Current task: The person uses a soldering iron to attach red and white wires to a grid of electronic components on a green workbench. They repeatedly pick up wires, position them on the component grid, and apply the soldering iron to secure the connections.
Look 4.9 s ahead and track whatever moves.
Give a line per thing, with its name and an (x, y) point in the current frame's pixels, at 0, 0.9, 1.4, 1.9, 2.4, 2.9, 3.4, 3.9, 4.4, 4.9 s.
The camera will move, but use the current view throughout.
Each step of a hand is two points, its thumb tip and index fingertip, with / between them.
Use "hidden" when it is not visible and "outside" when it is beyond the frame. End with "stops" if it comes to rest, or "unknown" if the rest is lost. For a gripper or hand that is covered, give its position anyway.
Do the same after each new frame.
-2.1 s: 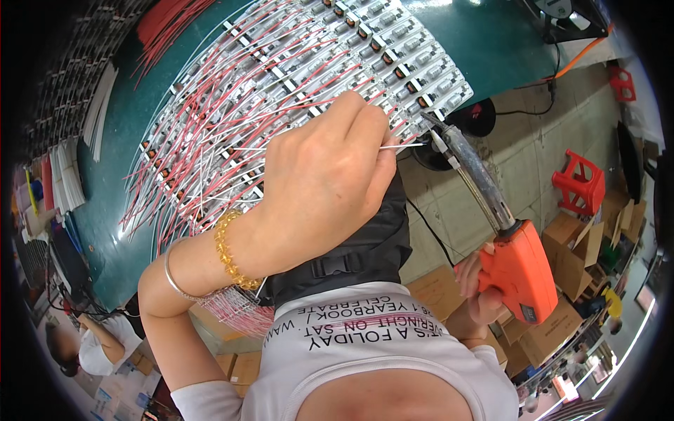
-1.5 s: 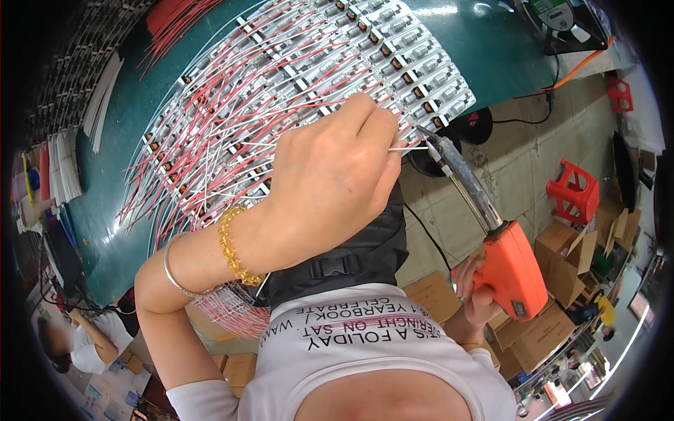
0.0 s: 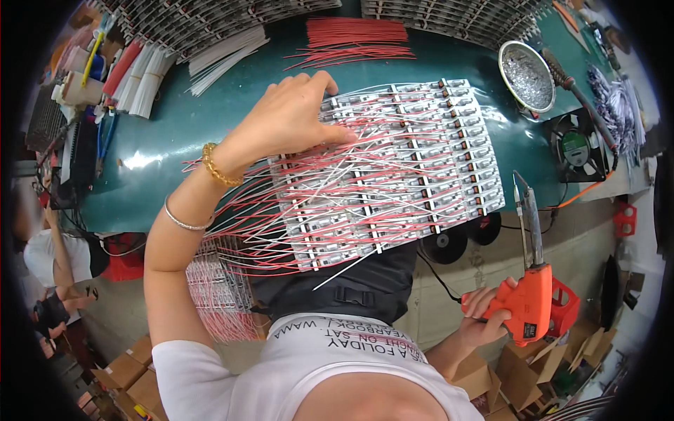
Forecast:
orange soldering gun: (533, 284) (568, 234) (572, 210) (572, 192) (562, 203) (578, 227) (538, 219) (538, 197) (561, 205) (582, 206)
component panel with red and white wires: (390, 174) (291, 183) (237, 276) (254, 263) stops
white component panel: hidden hidden hidden hidden outside (460, 129) (474, 158) stops
single white wire: (345, 269) (334, 305) hidden hidden hidden hidden hidden hidden hidden hidden
bunch of white wires: hidden hidden hidden hidden hidden hidden hidden (317, 50) (302, 56) (289, 46)
left hand: (353, 140)/(326, 94) (202, 206)/(198, 180) (216, 310)/(212, 298) (178, 245)/(190, 236) unknown
right hand: (507, 317)/(509, 273) (557, 253)/(547, 221) (565, 228)/(556, 198) (563, 207)/(557, 187) (547, 220)/(546, 202) (559, 236)/(559, 216) (508, 222)/(507, 216) (518, 198)/(527, 200) (537, 205)/(536, 202) (551, 215)/(562, 202)

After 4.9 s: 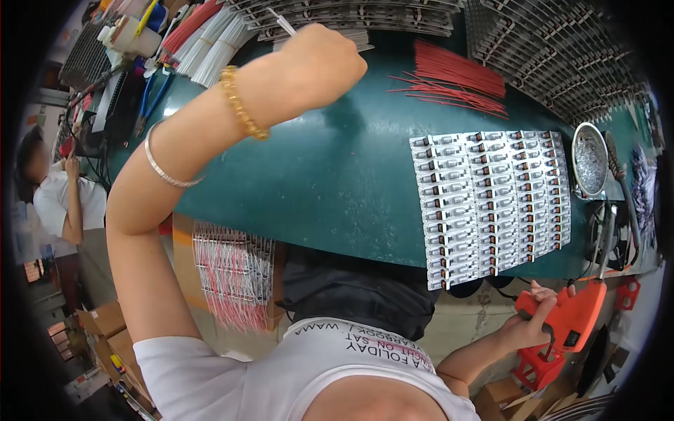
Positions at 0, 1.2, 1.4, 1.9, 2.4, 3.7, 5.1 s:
orange soldering gun: (587, 297) (497, 258) (500, 256) (493, 258) (494, 270) (494, 290) (473, 285)
bunch of white wires: (311, 47) (336, 145) (332, 145) (324, 143) (313, 143) (314, 153) (315, 155)
left hand: (318, 74)/(319, 76) (374, 138)/(363, 139) (373, 140)/(362, 140) (364, 136)/(353, 136) (355, 140)/(354, 135) (353, 156)/(349, 151) (354, 159)/(350, 153)
right hand: (552, 297)/(569, 285) (463, 332)/(472, 269) (444, 304)/(472, 276) (445, 318)/(462, 278) (442, 332)/(470, 285) (443, 340)/(463, 298) (428, 338)/(454, 285)

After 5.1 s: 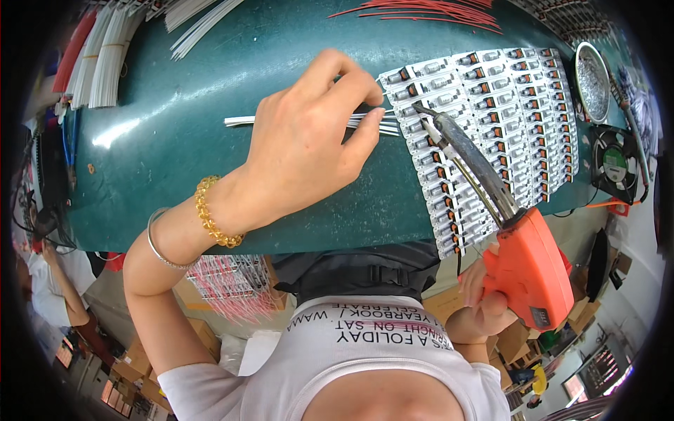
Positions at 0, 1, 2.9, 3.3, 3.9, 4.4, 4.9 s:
orange soldering gun: (523, 237) (516, 248) (508, 268) (511, 270) (506, 273) (509, 278) (506, 285)
bunch of white wires: (314, 122) (318, 135) (331, 162) (333, 163) (337, 170) (337, 172) (346, 181)
left hand: (367, 115)/(361, 110) (374, 126)/(369, 123) (384, 158)/(377, 156) (384, 158)/(377, 156) (388, 175)/(384, 174) (388, 175)/(385, 173) (394, 191)/(395, 188)
right hand: (497, 304)/(497, 233) (492, 313)/(500, 244) (462, 306)/(468, 284) (475, 324)/(484, 266) (458, 308)/(459, 298) (472, 331)/(486, 273) (466, 319)/(458, 315)

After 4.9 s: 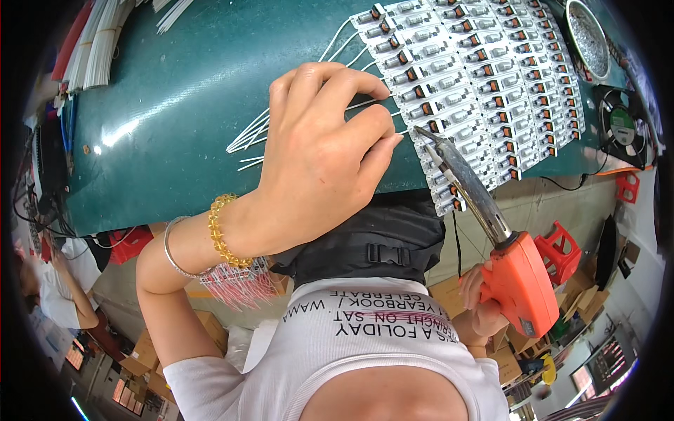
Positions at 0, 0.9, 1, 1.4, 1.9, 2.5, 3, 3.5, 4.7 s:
orange soldering gun: (516, 257) (542, 236) (544, 229) (540, 227) (547, 246) (510, 265) (520, 276) (508, 278) (511, 286)
bunch of white wires: (314, 116) (320, 99) stops
bunch of white wires: hidden hidden outside outside (278, 115) (349, 174) (349, 175) (352, 188) (352, 201)
left hand: (378, 139)/(377, 134) (292, 14)/outside outside outside (304, 95)/(295, 99) (380, 154)/(371, 161) (381, 155)/(370, 160) (381, 172)/(373, 175) (400, 183)/(395, 186)
right hand: (473, 296)/(464, 292) (518, 295)/(511, 227) (519, 288)/(511, 223) (515, 276)/(508, 221) (518, 300)/(511, 234) (460, 295)/(459, 287) (478, 329)/(492, 265) (463, 300)/(465, 293) (463, 310)/(466, 293)

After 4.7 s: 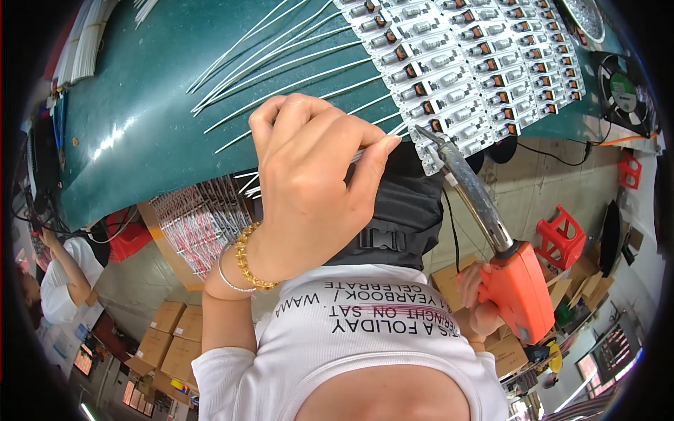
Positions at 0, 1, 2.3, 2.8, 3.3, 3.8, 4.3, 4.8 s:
orange soldering gun: (516, 265) (519, 276) (507, 282) (516, 285) (515, 288) (631, 236) (645, 144) (616, 182)
bunch of white wires: (326, 163) (332, 169) (340, 180) (339, 180) (348, 172) (358, 163) (331, 171) (331, 171)
left hand: (380, 142)/(373, 144) (384, 162)/(380, 164) (400, 170)/(393, 173) (399, 171)/(393, 172) unknown
right hand: (465, 292)/(467, 273) (476, 301)/(474, 292) (474, 315)/(474, 293) (474, 327)/(477, 298) (481, 319)/(477, 294) (599, 260)/(607, 200) (628, 166)/(626, 167) (597, 213)/(604, 190)

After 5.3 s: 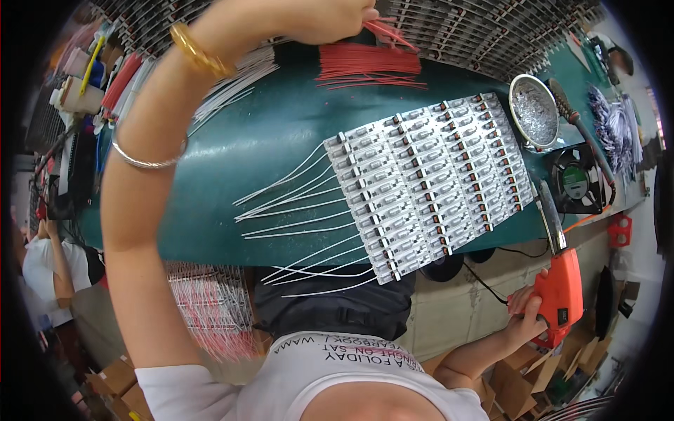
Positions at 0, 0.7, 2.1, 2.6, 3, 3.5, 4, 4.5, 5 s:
orange soldering gun: (561, 274) (544, 287) (456, 239) (463, 248) (454, 248) (465, 252) (461, 268) (459, 264) (473, 283)
bunch of red wires: (363, 21) (272, 109) (277, 160) (282, 177) (282, 177) (282, 176) (285, 187) (285, 186) (288, 195)
left hand: (354, 18)/(337, 23) (307, 113)/(299, 115) (309, 153)/(304, 151) (315, 167)/(310, 164) (314, 167)/(309, 162) (314, 164)/(308, 160) (319, 177)/(316, 173) (321, 176)/(318, 173) (325, 190)/(321, 186)
right hand: (535, 298)/(545, 268) (512, 334)/(514, 275) (424, 300)/(439, 258) (431, 301)/(447, 268) (424, 303)/(435, 272) (433, 307)/(448, 265) (425, 313)/(434, 290) (426, 324)/(440, 267) (446, 325)/(436, 305)

